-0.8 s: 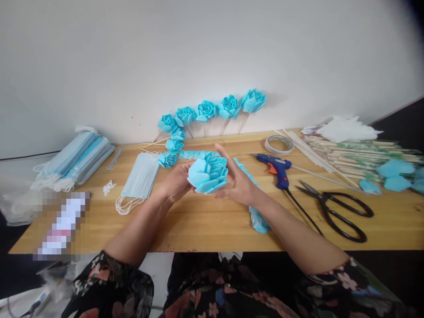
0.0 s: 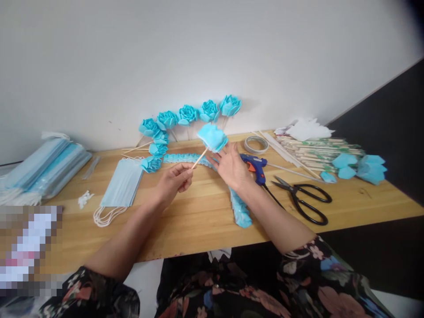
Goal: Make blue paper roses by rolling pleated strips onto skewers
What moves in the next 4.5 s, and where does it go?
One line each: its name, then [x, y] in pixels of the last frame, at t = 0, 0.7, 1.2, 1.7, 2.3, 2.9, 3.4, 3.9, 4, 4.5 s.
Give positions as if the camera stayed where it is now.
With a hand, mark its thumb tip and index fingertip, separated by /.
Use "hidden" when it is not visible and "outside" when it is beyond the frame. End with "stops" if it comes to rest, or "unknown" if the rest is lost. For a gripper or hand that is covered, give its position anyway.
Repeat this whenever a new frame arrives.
large blue paper rose on skewer: [213, 138] [219, 145] [211, 167] [205, 179] [153, 143] [144, 149] [148, 155] [165, 155] [173, 154] [190, 168]
long pleated blue strip: [235, 195] [235, 195] [235, 195] [235, 195] [235, 195] [235, 195] [218, 163] stops
left hand: [196, 170]/[194, 169] [199, 172]/[199, 173] [203, 179]/[197, 180] [203, 181]/[196, 183] [170, 154]/[170, 161] [160, 159]/[160, 163] [159, 165]/[160, 170] [172, 164]/[173, 168] [177, 162]/[178, 167] [190, 168]/[191, 169]
right hand: [233, 142]/[215, 135] [233, 141]/[215, 134] [202, 184]/[216, 131] [194, 196]/[205, 143] [238, 140]/[237, 120] [201, 160]/[200, 138] [178, 162]/[174, 150] [185, 159]/[179, 135] [186, 175]/[181, 131] [184, 186]/[190, 134]

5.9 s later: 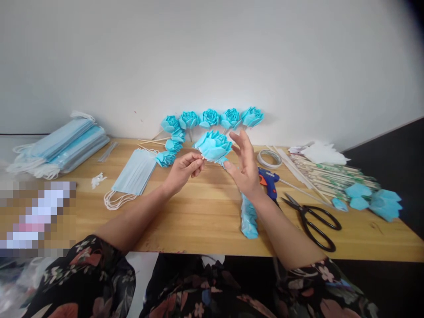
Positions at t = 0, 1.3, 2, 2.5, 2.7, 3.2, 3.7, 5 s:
large blue paper rose on skewer: [214, 147] [213, 150] [205, 150] [212, 174] [213, 177] [215, 177] [161, 127] [168, 143]
left hand: [205, 160]/[201, 164] [206, 162]/[201, 166] [205, 160]/[200, 159] [215, 177]/[204, 176] [216, 176]/[204, 178] [211, 174]/[206, 172] [152, 131]/[151, 131] [144, 159]/[146, 161]
right hand: [225, 162]/[240, 128] [220, 163]/[223, 172] [232, 158]/[223, 150] [203, 203]/[232, 142] [199, 200]/[225, 144] [213, 202]/[234, 142] [218, 171]/[229, 141] [209, 173]/[205, 153]

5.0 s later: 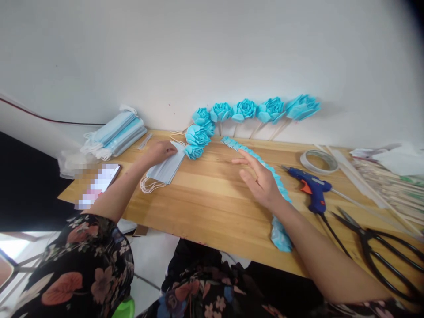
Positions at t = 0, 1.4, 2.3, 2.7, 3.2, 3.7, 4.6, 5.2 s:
blue paper rose on skewer: [201, 117] [201, 117] [159, 87] [204, 142] [243, 176] [245, 179] [244, 174] [243, 174]
left hand: [174, 151]/[175, 153] [181, 127]/[178, 118] [164, 103]/[169, 102] [213, 150]/[214, 154] [234, 174]/[223, 182] [237, 178]/[230, 184] [228, 170]/[231, 173] [226, 171]/[227, 174]
right hand: [240, 171]/[237, 149] [224, 186]/[220, 181] [227, 183]/[221, 178] [231, 189]/[261, 136] [225, 193]/[275, 135] [229, 193]/[262, 140] [233, 203]/[271, 137] [231, 203]/[267, 137]

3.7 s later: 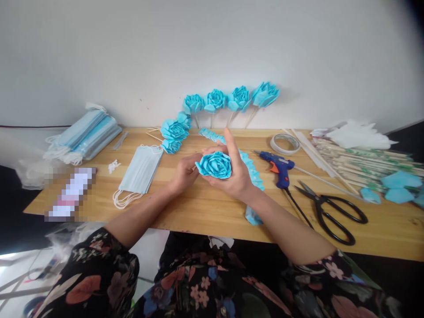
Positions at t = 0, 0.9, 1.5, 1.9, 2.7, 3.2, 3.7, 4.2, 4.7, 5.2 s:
blue paper rose on skewer: [215, 165] [214, 160] [214, 161] [211, 160] [213, 168] [205, 163] [206, 166] [204, 165] [210, 168] [183, 128]
left hand: [209, 166]/[205, 172] [202, 159]/[206, 162] [200, 160]/[203, 164] [198, 160]/[201, 161] [205, 165]/[204, 167] [203, 164]/[202, 165] [202, 164]/[205, 167] [203, 165]/[199, 170] [204, 163]/[207, 166] unknown
right hand: [200, 179]/[223, 126] [203, 187]/[230, 122] [202, 188]/[227, 124] [203, 190]/[229, 124] [200, 188]/[222, 130] [225, 164]/[227, 126] [218, 160]/[207, 147] [203, 191]/[220, 129] [200, 184]/[214, 134] [211, 167]/[213, 134]

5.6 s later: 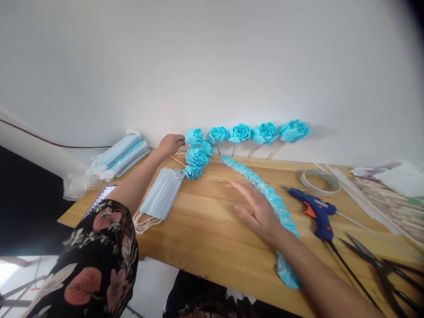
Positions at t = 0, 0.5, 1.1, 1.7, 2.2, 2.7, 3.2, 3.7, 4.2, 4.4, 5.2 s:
blue paper rose on skewer: [194, 137] [197, 141] [200, 140] [196, 138] [204, 141] [204, 140] [203, 140] [204, 147] [211, 146] stops
left hand: [184, 142]/[186, 145] [189, 149]/[189, 151] [187, 148]/[185, 150] [187, 146]/[182, 147] [192, 146]/[188, 147] unknown
right hand: [233, 205]/[228, 182] [230, 205]/[222, 187] [230, 204]/[221, 189] [229, 205]/[220, 192] [228, 204]/[222, 194] [209, 178]/[208, 157] [200, 170]/[197, 154] [236, 191]/[225, 178] [247, 201]/[237, 188] [236, 184]/[229, 181] [211, 163]/[208, 159]

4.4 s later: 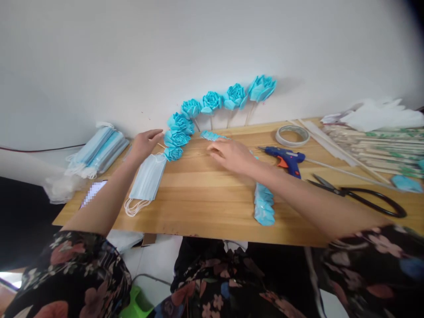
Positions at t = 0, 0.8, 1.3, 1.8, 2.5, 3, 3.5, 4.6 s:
left hand: [163, 135]/[162, 131] [176, 134]/[165, 121] [176, 133]/[166, 120] [178, 134]/[168, 120] [180, 137]/[170, 123] [180, 138]/[169, 122] [172, 133]/[164, 122] [173, 147]/[166, 136]
right hand: [213, 153]/[207, 153] [191, 140]/[188, 138] [190, 136]/[187, 137] [194, 137]/[192, 138] [196, 132]/[196, 129] [193, 129]/[191, 129] stops

